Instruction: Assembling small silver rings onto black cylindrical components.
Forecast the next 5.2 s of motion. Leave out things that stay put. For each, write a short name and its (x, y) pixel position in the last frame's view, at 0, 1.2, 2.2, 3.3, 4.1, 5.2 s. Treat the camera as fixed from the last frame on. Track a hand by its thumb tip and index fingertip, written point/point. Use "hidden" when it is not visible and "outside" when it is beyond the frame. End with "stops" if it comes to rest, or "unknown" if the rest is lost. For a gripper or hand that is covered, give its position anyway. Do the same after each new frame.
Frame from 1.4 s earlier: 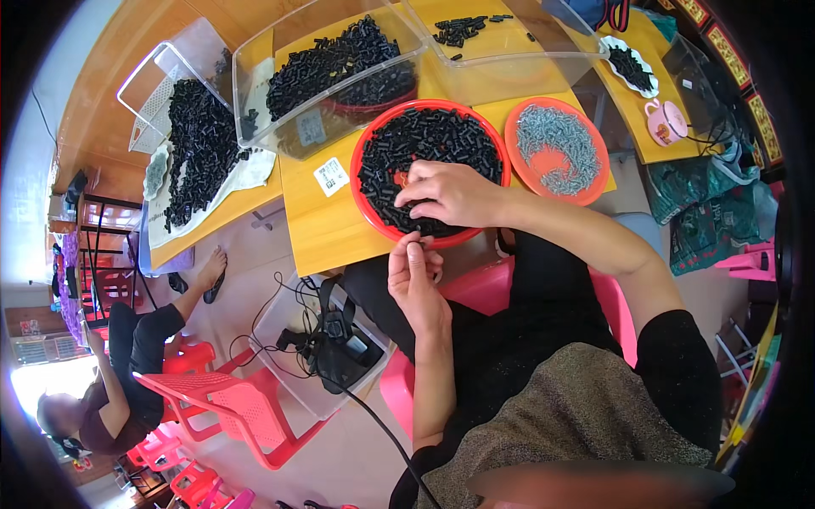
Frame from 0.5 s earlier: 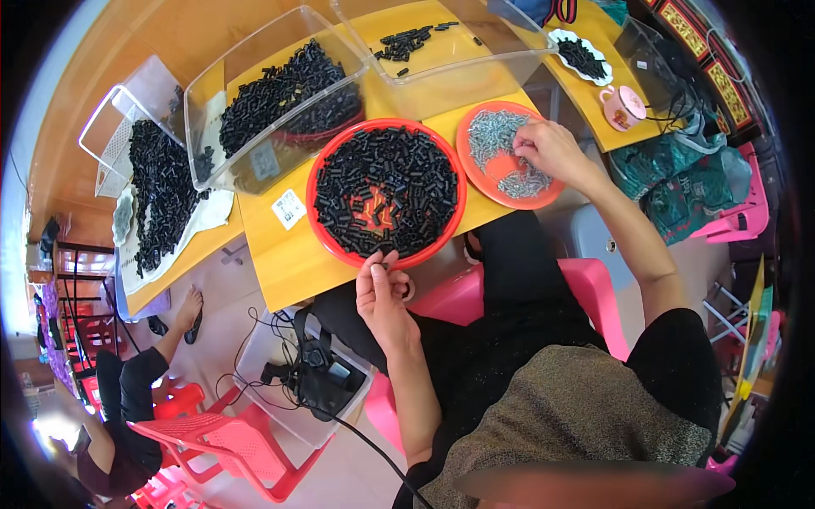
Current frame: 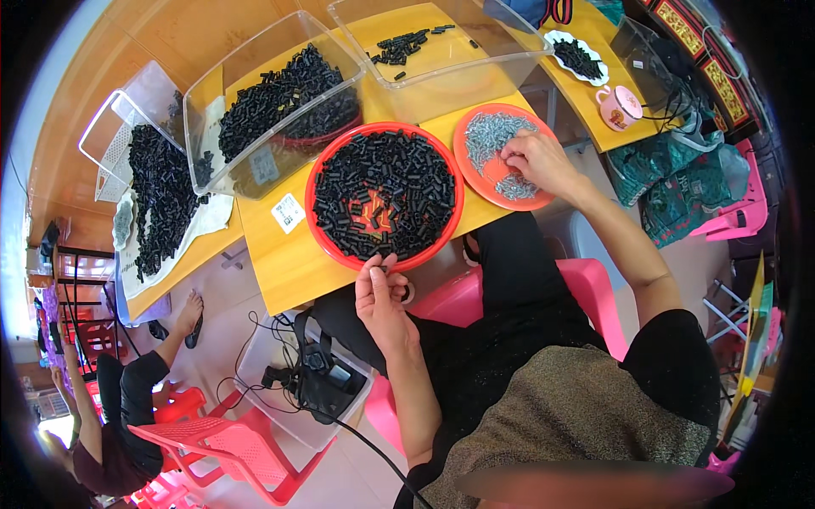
black cylindrical component: (383, 267) (392, 268) (401, 267) (388, 265) (387, 265) (386, 272)
left hand: (372, 271)/(377, 257) (379, 272)/(386, 252) (393, 269)/(394, 262) (379, 270)/(378, 251) (379, 272)/(378, 252) (373, 276)/(374, 257)
right hand: (513, 160)/(511, 157) (413, 268)/(407, 257) (414, 272)/(404, 256) (375, 183)/(372, 174) (361, 190)/(365, 187) (403, 276)/(398, 274)

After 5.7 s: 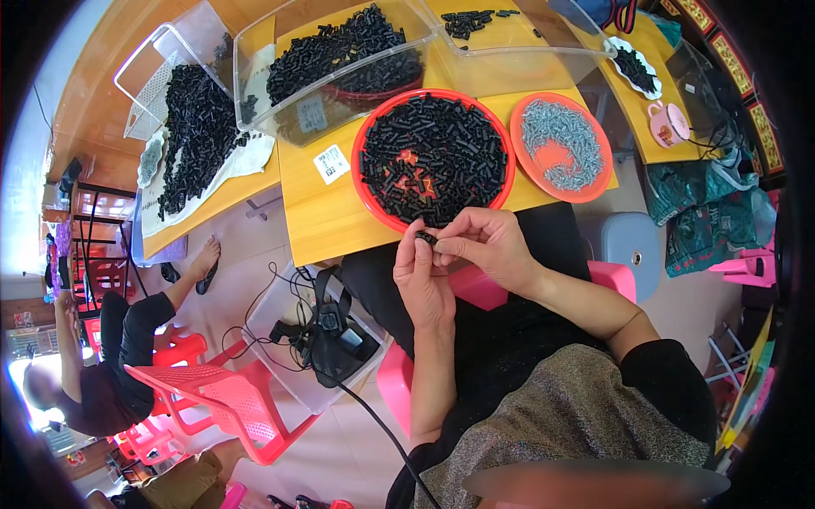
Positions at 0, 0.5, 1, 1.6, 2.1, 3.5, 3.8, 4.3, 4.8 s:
black cylindrical component: (427, 237) (429, 239) (447, 239) (485, 253) (463, 248) hidden hidden hidden hidden
left hand: (417, 241)/(417, 220) (423, 244)/(420, 224) (445, 244)/(432, 214) (482, 251)/(470, 213) (461, 249)/(458, 213) (427, 231)/(424, 211) (445, 238)/(448, 222) (441, 237)/(443, 216) (433, 240)/(438, 219)
right hand: (445, 245)/(443, 242) (450, 244)/(460, 221) (465, 247)/(469, 218) (494, 264)/(496, 235) (468, 258)/(476, 231) (426, 188)/(428, 185) (473, 237)/(471, 238) (542, 164)/(548, 162) (494, 222)/(493, 221)

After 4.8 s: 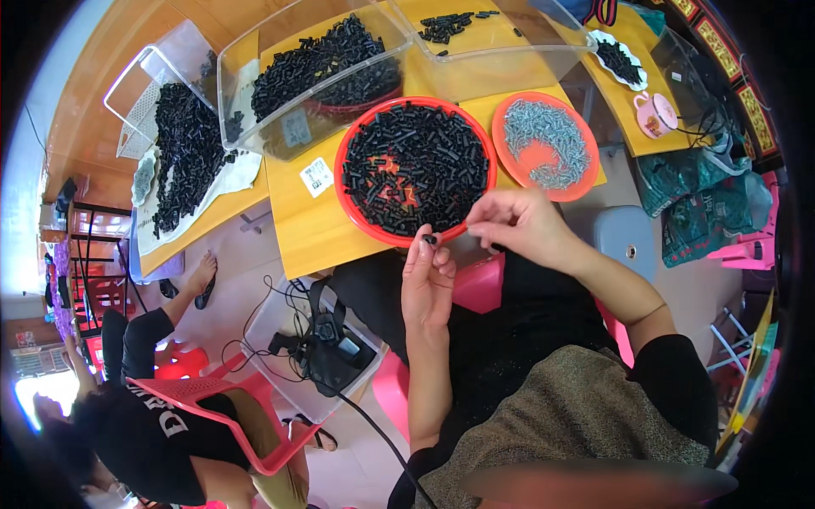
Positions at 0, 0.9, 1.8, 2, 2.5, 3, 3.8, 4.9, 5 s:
black cylindrical component: (429, 238) (444, 245) (416, 239) (412, 238) (420, 237) (432, 237) stops
left hand: (420, 247)/(425, 226) (434, 245)/(433, 233) (408, 247)/(408, 229) (402, 246)/(402, 228) (411, 243)/(412, 227) (423, 243)/(425, 225) stops
right hand: (479, 226)/(478, 226) (460, 234)/(444, 220) (432, 231)/(431, 222) (404, 179)/(405, 174) (392, 159)/(392, 158) (389, 155)/(386, 156) (395, 181)/(393, 180) (395, 188)/(400, 179) (395, 185)/(399, 176)

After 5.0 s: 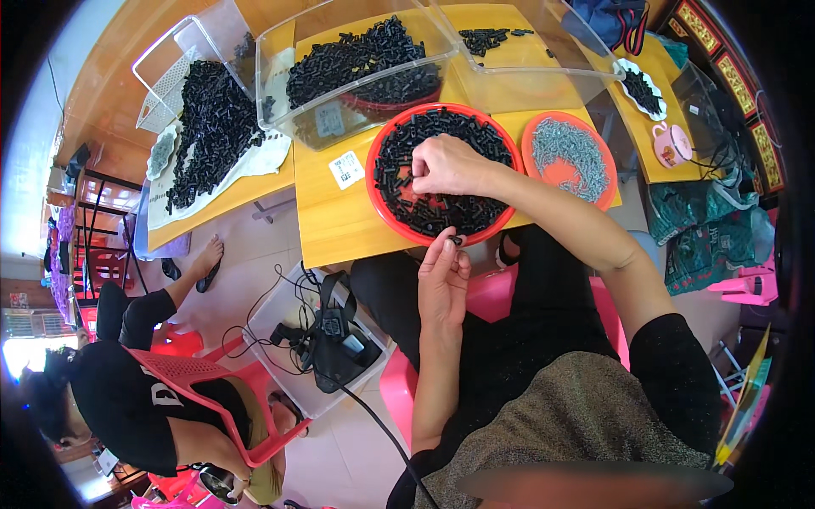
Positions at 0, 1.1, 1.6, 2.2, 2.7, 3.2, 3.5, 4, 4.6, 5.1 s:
right hand: (423, 185)/(427, 178) (418, 205)/(414, 197) (437, 165)/(440, 161) (416, 213)/(416, 212) (438, 177)/(417, 181) (464, 149)/(456, 149) (405, 164)/(406, 164) (456, 183)/(441, 183) (450, 141)/(447, 141) (418, 137)/(411, 135)

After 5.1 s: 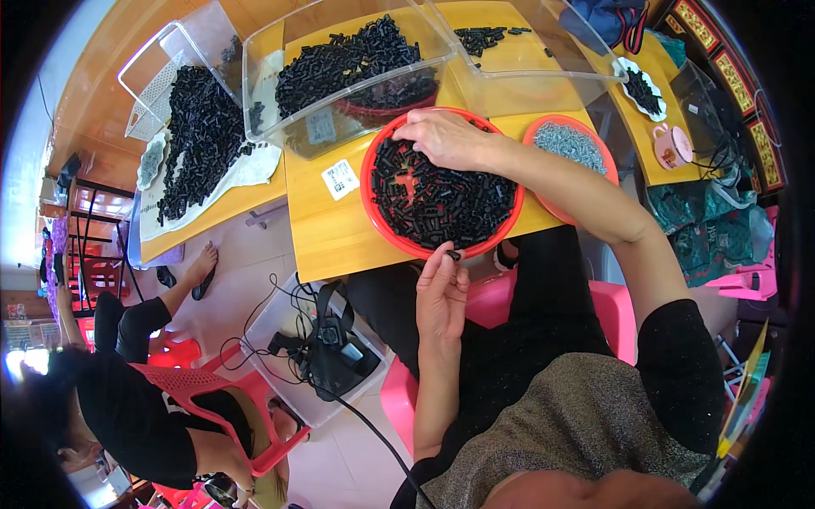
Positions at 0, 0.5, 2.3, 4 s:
right hand: (413, 144)/(405, 142) (429, 149)/(407, 144) (463, 145)/(461, 144) (467, 129)/(465, 128)

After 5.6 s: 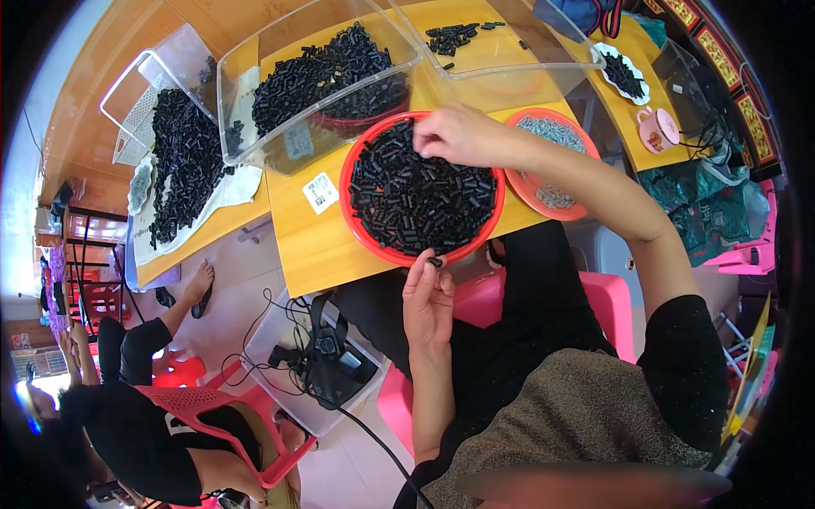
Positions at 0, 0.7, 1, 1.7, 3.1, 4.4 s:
small black insert: hidden hidden hidden (448, 159) (448, 267) (441, 268)
right hand: (428, 154)/(425, 148) (446, 178)/(448, 174) (446, 179)/(449, 177) (459, 161)/(445, 155) (461, 266)/(445, 256) (450, 277)/(443, 259)

